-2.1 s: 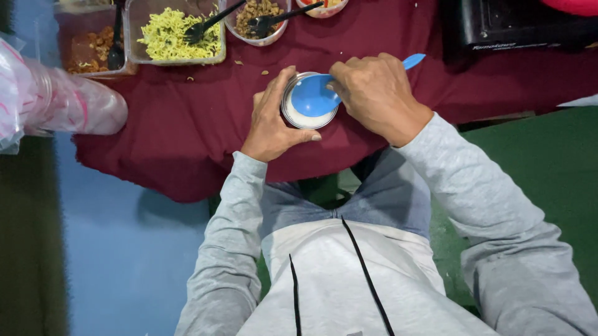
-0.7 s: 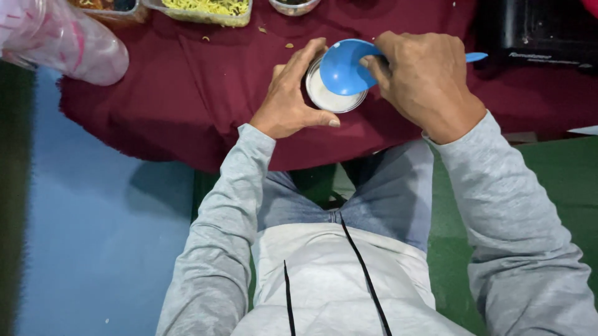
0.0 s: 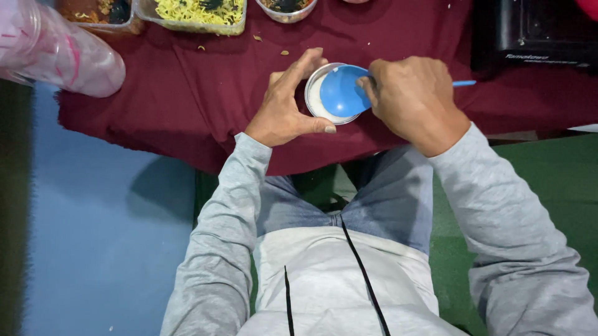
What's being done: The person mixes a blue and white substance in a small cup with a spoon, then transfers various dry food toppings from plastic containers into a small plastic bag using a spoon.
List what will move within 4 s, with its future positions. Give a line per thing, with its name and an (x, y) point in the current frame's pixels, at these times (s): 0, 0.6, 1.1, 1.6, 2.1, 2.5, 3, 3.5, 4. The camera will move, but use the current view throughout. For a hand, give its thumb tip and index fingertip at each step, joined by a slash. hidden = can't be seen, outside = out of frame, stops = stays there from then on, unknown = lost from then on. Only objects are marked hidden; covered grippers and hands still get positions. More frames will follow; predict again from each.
blue plastic rice spoon: (349, 91) (346, 91) (345, 88) (342, 90) (351, 81) (352, 84) (344, 74) (356, 92) (356, 92)
small clear cup of white rice: (335, 94) (336, 92) (335, 93) (335, 92) (339, 85) (339, 85) (341, 91) (348, 91) (352, 91)
left hand: (337, 133)/(319, 51) (337, 131)/(316, 48) (333, 132)/(320, 53) (333, 131)/(321, 55) (330, 112)/(316, 53) (332, 114)/(316, 53) (329, 109)/(317, 56) (334, 114)/(322, 58) (338, 123)/(329, 67)
right hand: (361, 82)/(385, 84) (359, 81)/(382, 84) (364, 82)/(377, 85) (361, 82)/(374, 86) (367, 68)/(377, 69) (365, 69)/(375, 66) (357, 71)/(367, 70) (374, 88)/(378, 86) (369, 74)/(376, 81)

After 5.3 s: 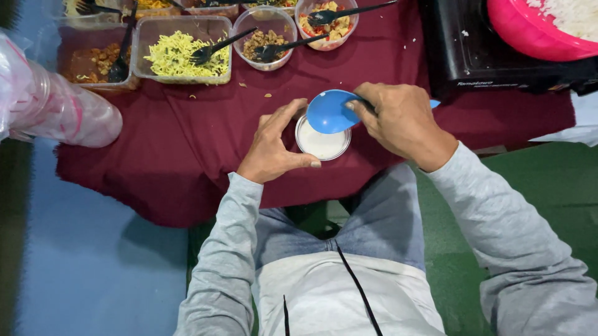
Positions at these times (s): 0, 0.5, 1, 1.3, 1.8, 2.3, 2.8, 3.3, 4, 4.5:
blue plastic rice spoon: (336, 111) (338, 111) (341, 129) (332, 140) (340, 131) (335, 103) (336, 118) (339, 134) (341, 120) (342, 122)
left hand: (320, 168)/(303, 99) (321, 168)/(305, 100) (319, 173)/(310, 112) (320, 171)/(313, 117) (319, 170)/(310, 113) (318, 167)/(307, 110) (320, 169)/(307, 107) (317, 153)/(310, 111) stops
right hand: (355, 104)/(356, 99) (355, 112)/(353, 107) (357, 125)/(354, 116) (346, 127)/(344, 124) (352, 122)/(357, 119) (349, 104)/(357, 105) (351, 123)/(350, 115) (354, 125)/(355, 124) (353, 117)/(357, 112) (358, 121)/(353, 106)

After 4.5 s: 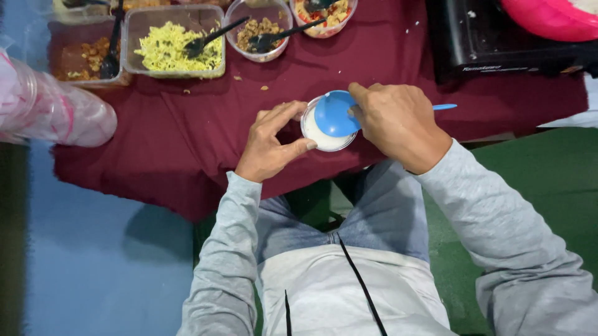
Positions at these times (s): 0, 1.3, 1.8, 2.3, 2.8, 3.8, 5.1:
blue plastic rice spoon: (341, 113) (335, 118) (324, 70) (339, 103) (319, 118) (325, 113) (360, 71)
small clear cup of white rice: (329, 124) (316, 110) (319, 104) (309, 121) (312, 120) stops
left hand: (316, 144)/(306, 105) (306, 131)/(293, 91) (316, 140)/(286, 87) (324, 165)/(293, 86) (322, 157)/(296, 88) stops
right hand: (358, 111)/(353, 96) (351, 119)/(349, 118) (334, 70)/(333, 70) (354, 102)/(354, 98) (325, 105)/(329, 105) (334, 101)/(342, 100) (379, 79)/(379, 79)

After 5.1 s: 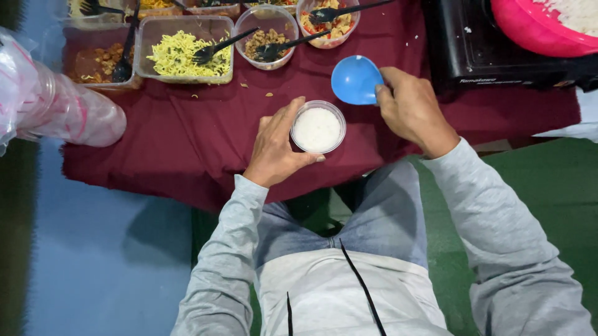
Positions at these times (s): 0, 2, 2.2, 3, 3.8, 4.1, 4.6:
left hand: (323, 162)/(302, 100) (323, 148)/(300, 98) (320, 153)/(296, 98) (321, 150)/(293, 96) (324, 152)/(298, 95) (322, 150)/(297, 95) (323, 145)/(295, 93)

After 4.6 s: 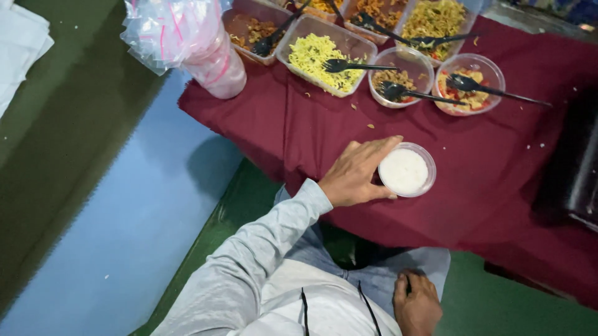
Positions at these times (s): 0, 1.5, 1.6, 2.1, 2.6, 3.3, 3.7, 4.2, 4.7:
left hand: (395, 197)/(398, 139) (398, 199)/(386, 171) (397, 202)/(390, 164) (395, 201)/(398, 139) (392, 199)/(394, 137) (340, 186)/(334, 142) (199, 55)/(126, 19) (167, 23)/(172, 22) (165, 10)/(168, 5)
right hand: (403, 278)/(404, 271) (169, 22)/(153, 3) (178, 21)/outside outside/(177, 3) outside outside/(180, 9) (183, 7)/(186, 16) (170, 9)/(164, 4) (175, 18)/outside

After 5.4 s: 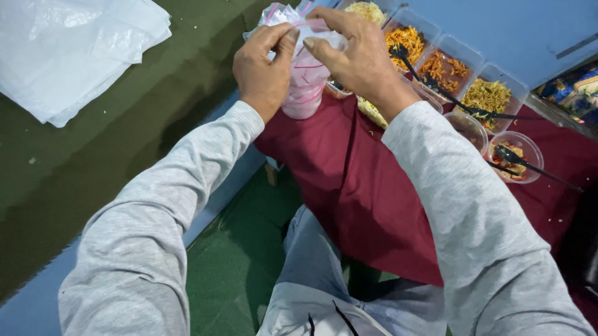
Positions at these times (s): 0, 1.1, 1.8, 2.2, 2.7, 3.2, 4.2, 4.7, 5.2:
small clear zip bag with pink seal: (316, 39) hidden (440, 228) (446, 259) (441, 272) (450, 277) (437, 277) (432, 278) (434, 287)
left hand: (294, 33)/(295, 28) (322, 57)/(300, 34) (347, 86)/(311, 30) (397, 214)/(384, 174) (441, 258)/(446, 253) (456, 267)/(457, 265) (442, 275)/(445, 268) (427, 271)/(431, 265) (433, 284)/(434, 278)

